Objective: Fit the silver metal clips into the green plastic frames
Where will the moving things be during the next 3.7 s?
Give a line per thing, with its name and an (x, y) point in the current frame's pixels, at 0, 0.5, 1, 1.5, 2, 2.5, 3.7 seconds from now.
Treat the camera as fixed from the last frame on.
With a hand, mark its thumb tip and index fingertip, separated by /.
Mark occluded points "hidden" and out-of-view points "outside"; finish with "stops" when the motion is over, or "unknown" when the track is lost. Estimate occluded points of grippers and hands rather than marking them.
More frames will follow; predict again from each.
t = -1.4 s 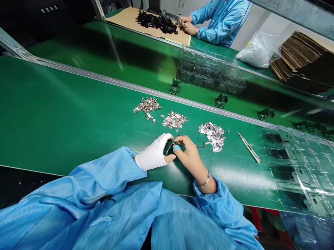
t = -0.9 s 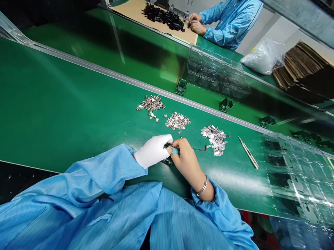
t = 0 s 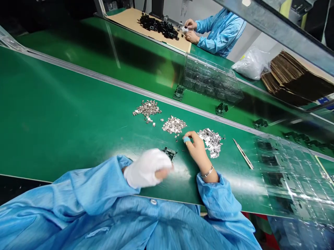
left hand: (170, 169)/(170, 174) (175, 153)/(170, 157) (173, 157)/(168, 159) (169, 167)/(172, 146) (172, 163)/(173, 151) (170, 164)/(171, 152) (168, 150)/(167, 142)
right hand: (186, 139)/(183, 140) (175, 155)/(174, 153) (174, 161)/(173, 162) (182, 155)/(181, 156) (180, 156)/(175, 156) (179, 156)/(174, 156) (175, 153)/(175, 152)

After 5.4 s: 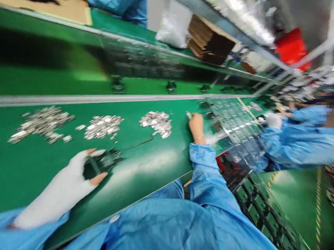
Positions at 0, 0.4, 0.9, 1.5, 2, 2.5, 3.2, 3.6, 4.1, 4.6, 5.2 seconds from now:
black hex key: (140, 144) (128, 147) (119, 152) (124, 158) (132, 151) (140, 144) stops
left hand: (103, 167)/(99, 150) (100, 174)/(99, 151) (99, 174)/(98, 151) (101, 174)/(99, 153) (105, 174)/(96, 152) (99, 172)/(104, 150) (100, 156)/(101, 162) (92, 158)/(100, 149) (97, 157)/(106, 153) (98, 153)/(102, 153) (63, 146)/(63, 141)
right hand: (193, 121)/(190, 117) (140, 145)/(134, 146) (134, 154)/(122, 156) (135, 157)/(127, 160) (122, 151)/(118, 151) (145, 136)/(138, 135) (116, 155)/(110, 157) (111, 153)/(107, 155) (105, 155)/(101, 157) (110, 155)/(102, 150) (109, 170)/(103, 150)

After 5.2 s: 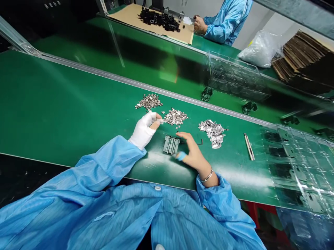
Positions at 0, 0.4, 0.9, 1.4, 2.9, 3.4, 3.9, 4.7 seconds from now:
green plastic frame: (171, 145) (173, 142) (155, 75) (160, 80) (169, 80) stops
left hand: (162, 122)/(161, 119) (173, 150)/(175, 136) (161, 77)/(153, 69) (168, 69)/(164, 64) outside outside unknown
right hand: (176, 151)/(177, 135) (176, 142)/(180, 130) (177, 150)/(176, 133) (179, 149)/(175, 134) unknown

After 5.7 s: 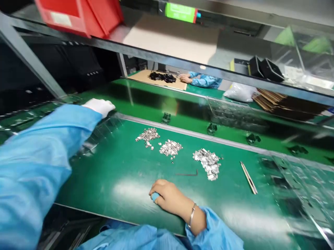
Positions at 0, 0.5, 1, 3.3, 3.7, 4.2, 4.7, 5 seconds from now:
right hand: (159, 196)/(150, 197) (162, 195)/(150, 197) (164, 186)/(157, 178) (168, 177)/(165, 171) (165, 186)/(167, 180) (169, 182)/(170, 178) (173, 176)/(172, 173) (178, 174)/(176, 175)

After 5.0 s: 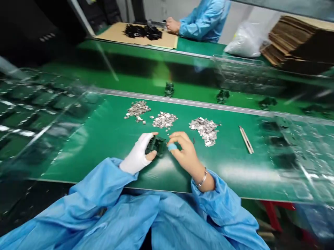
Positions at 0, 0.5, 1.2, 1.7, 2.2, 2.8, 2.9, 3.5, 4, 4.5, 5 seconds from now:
green plastic frame: (157, 147) (156, 153) (156, 152) (155, 153) (155, 152) (145, 160) (144, 160) (144, 159) (144, 159) (152, 157) (151, 156)
left hand: (157, 149)/(157, 134) (161, 159)/(161, 143) (158, 150)/(162, 142) (158, 149)/(162, 144) (158, 152)/(160, 144) (152, 152)/(153, 150) (151, 151)/(153, 150) (145, 140)/(148, 138) (152, 150)/(148, 156) (153, 158)/(154, 145) (151, 158)/(152, 149)
right hand: (170, 145)/(168, 146) (168, 150)/(163, 150) (168, 152)/(162, 150) (167, 152)/(161, 151) (166, 150)/(162, 149) (158, 155)/(151, 150) (158, 153)/(151, 149) (167, 128)/(163, 131) (156, 151)/(151, 153) (164, 150)/(161, 151) (160, 152)/(157, 153)

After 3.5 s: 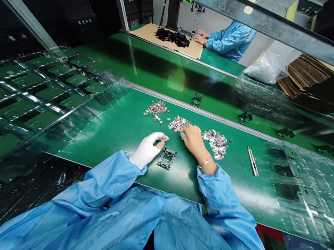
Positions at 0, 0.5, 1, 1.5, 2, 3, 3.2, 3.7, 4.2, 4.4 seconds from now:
green plastic frame: (166, 158) (166, 158) (168, 159) (168, 159) (168, 159) (172, 154) stops
black hex key: (200, 153) (200, 153) (200, 153) (200, 153) (200, 153) (200, 153) (186, 150) (179, 153) (178, 157) (178, 159)
left hand: (165, 141)/(166, 140) (175, 154)/(168, 158) (168, 161)/(170, 147) (166, 160)/(169, 152) (167, 163)/(169, 151) (166, 159)/(168, 144) (165, 161)/(169, 143) (163, 160)/(167, 145) stops
right hand: (184, 135)/(180, 136) (176, 155)/(172, 157) (181, 155)/(178, 156) (176, 156)/(172, 156) (177, 156)/(172, 154) (185, 152)/(180, 150) (191, 152)/(187, 151) (185, 157)/(178, 154) (186, 160)/(179, 157) (185, 161)/(179, 158)

